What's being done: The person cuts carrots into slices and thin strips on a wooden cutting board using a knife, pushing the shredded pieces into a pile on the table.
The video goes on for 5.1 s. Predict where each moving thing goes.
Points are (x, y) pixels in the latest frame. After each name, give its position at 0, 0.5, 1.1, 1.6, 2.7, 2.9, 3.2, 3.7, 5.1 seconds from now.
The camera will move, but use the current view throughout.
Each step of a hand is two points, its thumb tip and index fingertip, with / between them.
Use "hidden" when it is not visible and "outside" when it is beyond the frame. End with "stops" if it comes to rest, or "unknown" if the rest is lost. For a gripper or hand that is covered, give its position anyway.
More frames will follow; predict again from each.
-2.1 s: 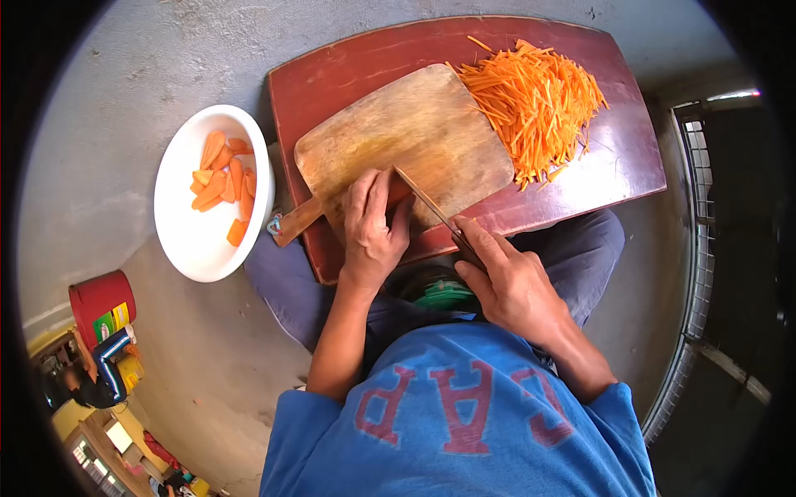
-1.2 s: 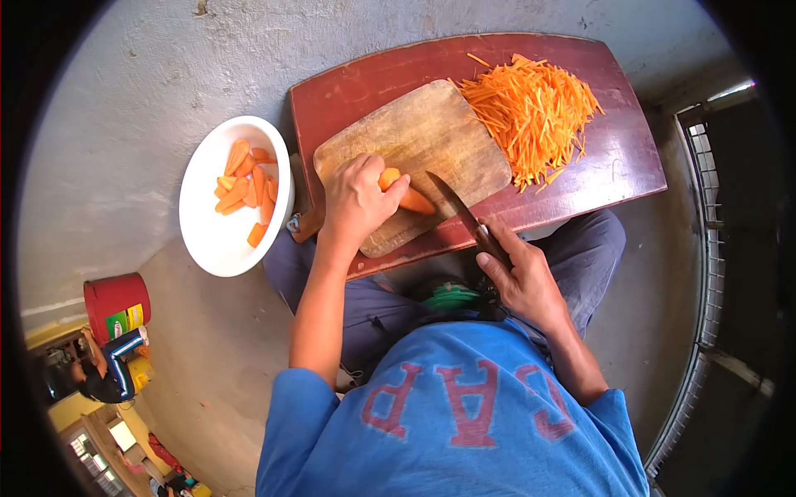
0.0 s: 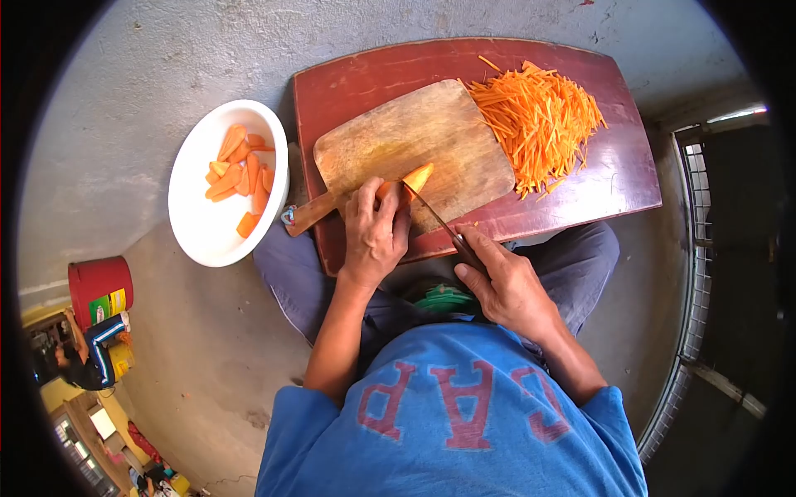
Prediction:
dark-bladed kitchen knife: (439, 220) (447, 219) (436, 201) (470, 181) (472, 189) (483, 204) (471, 202) (451, 212) (450, 206)
thick carrot chunk: (393, 191) (395, 192) (394, 193) (400, 191) (385, 155) (376, 159) stops
small tapered carrot piece: (420, 176) (420, 176) (420, 176) (420, 176) (420, 176) (427, 178) (437, 181) (415, 194) (417, 196)
left hand: (401, 208)/(397, 183) (404, 211)/(408, 181) (405, 210)/(409, 184) (408, 205)/(395, 177) (420, 184)/(409, 149) (430, 183)/(430, 165) (432, 192)/(440, 164) (417, 203)/(414, 190) (417, 198)/(415, 192)
right hand: (460, 271)/(461, 224) (466, 268)/(468, 221) (455, 242)/(454, 212) (486, 223)/(486, 199) (482, 211)/(476, 193) (499, 213)/(489, 210) (485, 225)/(476, 211) (469, 250)/(469, 222) (471, 244)/(471, 223)

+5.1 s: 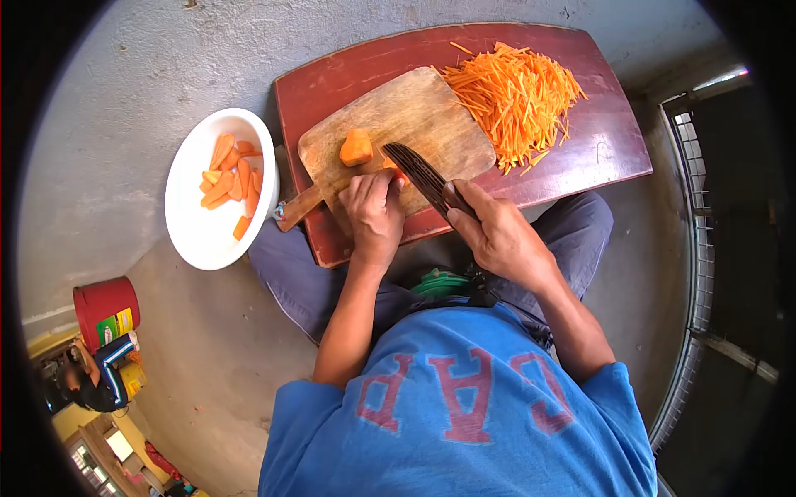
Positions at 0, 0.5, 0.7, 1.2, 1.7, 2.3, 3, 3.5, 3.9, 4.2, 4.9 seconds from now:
dark-bladed kitchen knife: (427, 181) (422, 191) (433, 173) (428, 186) (426, 186) (447, 184) (435, 169) (441, 192) (431, 186) (424, 179) (432, 175)
small tapered carrot piece: (398, 179) (397, 179) (400, 175) (399, 176) (399, 176) (407, 168) (406, 173) (405, 170) (402, 167) (400, 164) (407, 161)
left hand: (399, 181)/(396, 175) (396, 183)/(394, 175) (396, 183)/(393, 175) (398, 183)/(396, 176) (396, 182)/(396, 176) (411, 183)/(399, 164) (408, 182)/(403, 159) (409, 184)/(407, 171) (399, 186)/(408, 173) (394, 183)/(406, 172) (409, 179)/(411, 167)
right hand: (452, 216)/(450, 196) (441, 221)/(442, 204) (456, 204)/(452, 182) (454, 220)/(456, 203) (452, 224)/(454, 204) (467, 211)/(468, 191) (451, 197)/(450, 173) (460, 225)/(461, 206) (449, 221)/(451, 199) (444, 217)/(450, 201) (454, 211)/(461, 201)

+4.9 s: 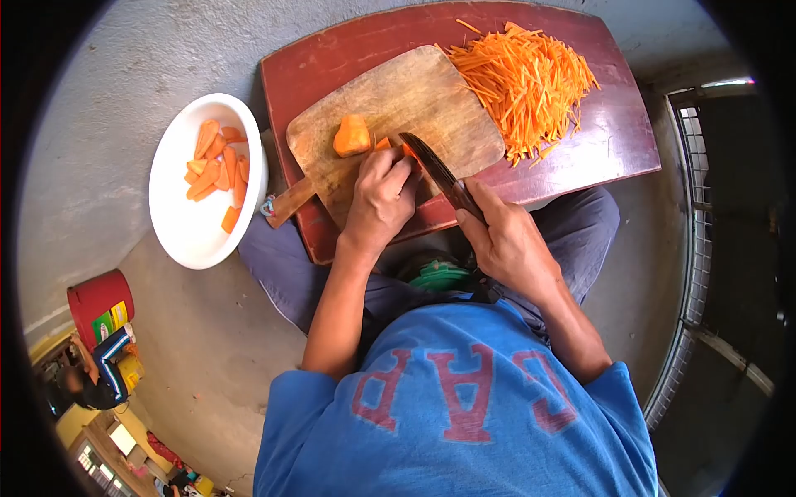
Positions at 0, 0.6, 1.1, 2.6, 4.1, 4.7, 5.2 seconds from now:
dark-bladed kitchen knife: (439, 173) (451, 163) (448, 163) (434, 146) (427, 151) (448, 166) (513, 108)
left hand: (411, 172)/(414, 159) (417, 161)/(424, 143) (408, 169)/(419, 154) (406, 174)/(416, 159) (404, 172)/(412, 158) (388, 159)/(392, 149) (404, 153)/(400, 132)
right hand: (463, 215)/(470, 203) (472, 206)/(477, 190) (468, 209)/(474, 187) (459, 190)/(461, 168) (452, 186)/(449, 162) (468, 191)/(465, 175) (531, 117)/(527, 115)

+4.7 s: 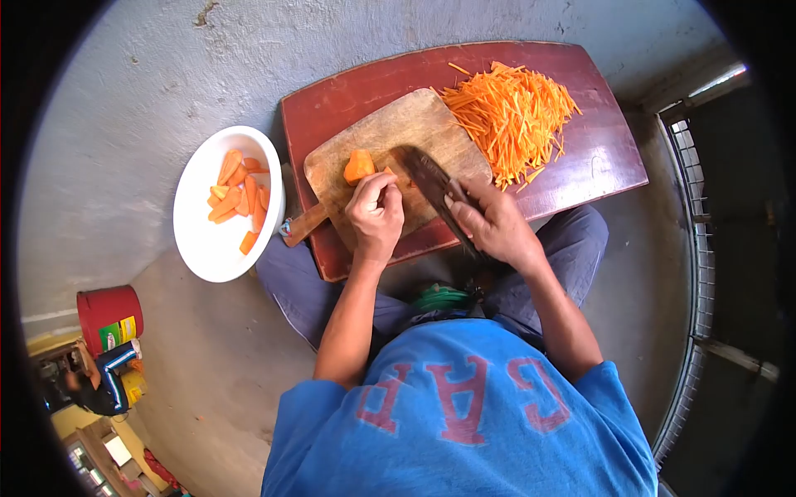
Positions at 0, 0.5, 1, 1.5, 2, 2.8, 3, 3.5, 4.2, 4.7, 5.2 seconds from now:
dark-bladed kitchen knife: (438, 189) (494, 137) (511, 171) (475, 168) (498, 121) (437, 182) (437, 195) (425, 187) (424, 196) (423, 203) (448, 198)
left hand: (390, 186)/(393, 177) (402, 181)/(399, 163) (448, 118)/(438, 100) (433, 120)/(426, 115) (423, 180)/(421, 168) (409, 198)/(417, 187) (406, 203)/(418, 182) (410, 197)/(416, 181) (396, 198)/(402, 191) (394, 197)/(398, 193) (394, 192)/(392, 191)
right hand: (455, 208)/(453, 196) (510, 143)/(507, 142) (527, 190)/(520, 182) (493, 178)/(489, 169) (512, 124)/(512, 122) (459, 212)/(455, 189) (456, 229)/(454, 204) (445, 221)/(447, 196) (442, 230)/(446, 214) (447, 238)/(444, 215) (466, 214)/(467, 206)

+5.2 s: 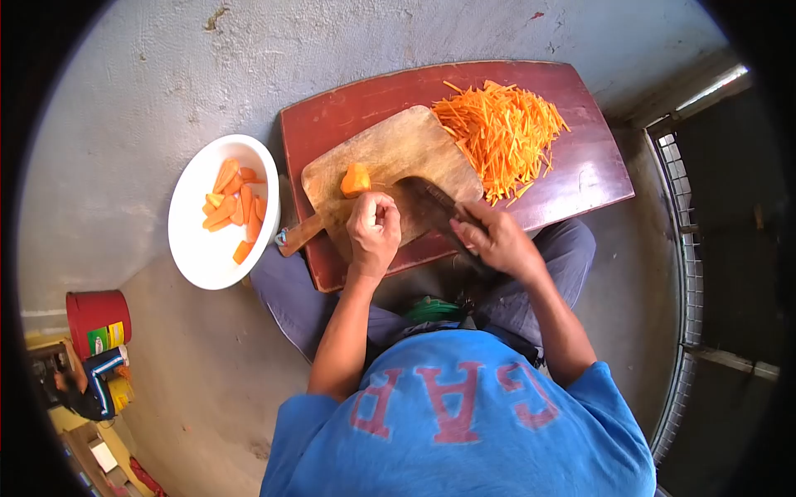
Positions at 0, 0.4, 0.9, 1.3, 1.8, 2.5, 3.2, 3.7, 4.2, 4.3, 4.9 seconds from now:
dark-bladed kitchen knife: (442, 211) (497, 144) (447, 178) (420, 219) (410, 213) (403, 206) (397, 212) (386, 191) (394, 202) (395, 203) (379, 194)
thick carrot chunk: (356, 180) (356, 180) (356, 183) (380, 210) stops
left hand: (390, 205)/(388, 204) (407, 208)/(398, 210) (363, 193)/(357, 168) (394, 223)/(382, 196) (387, 216)/(379, 193) (385, 217)/(379, 194) stops
right hand: (458, 226)/(459, 219) (510, 162)/(508, 147) (460, 217)/(450, 193) (440, 257)/(437, 221) (430, 251)/(431, 229) (428, 243)/(423, 218) (422, 262)/(422, 227) (403, 223)/(406, 207) (420, 240)/(414, 206) (423, 245)/(415, 210) (399, 225)/(400, 207)

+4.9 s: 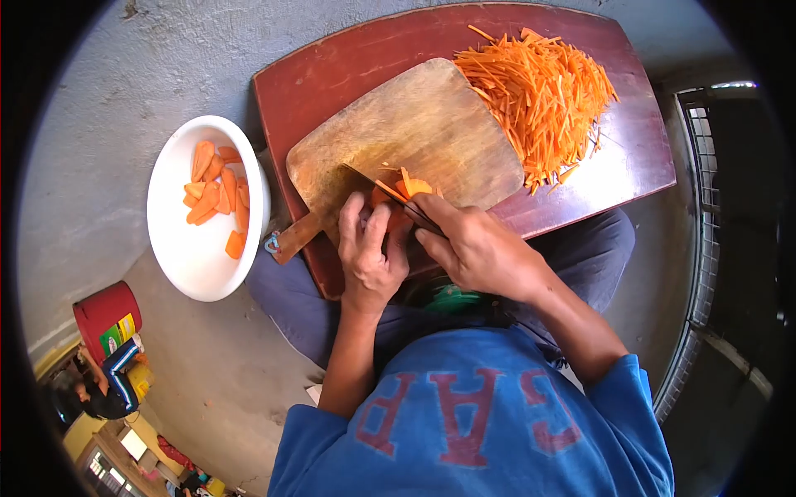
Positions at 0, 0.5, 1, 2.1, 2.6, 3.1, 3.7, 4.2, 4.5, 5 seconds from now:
dark-bladed kitchen knife: (393, 196) (415, 213) (398, 206) (393, 204) (411, 223) (381, 196) (412, 233) (388, 209) (403, 218) (391, 212)
right hand: (423, 241)/(422, 213) (454, 269)/(446, 221) (430, 257)/(428, 220) (423, 248)/(422, 224) (452, 280)/(443, 235) (408, 235)/(417, 217) (446, 283)/(437, 235) (415, 250)/(415, 223) (440, 267)/(431, 227) (415, 254)/(413, 227)

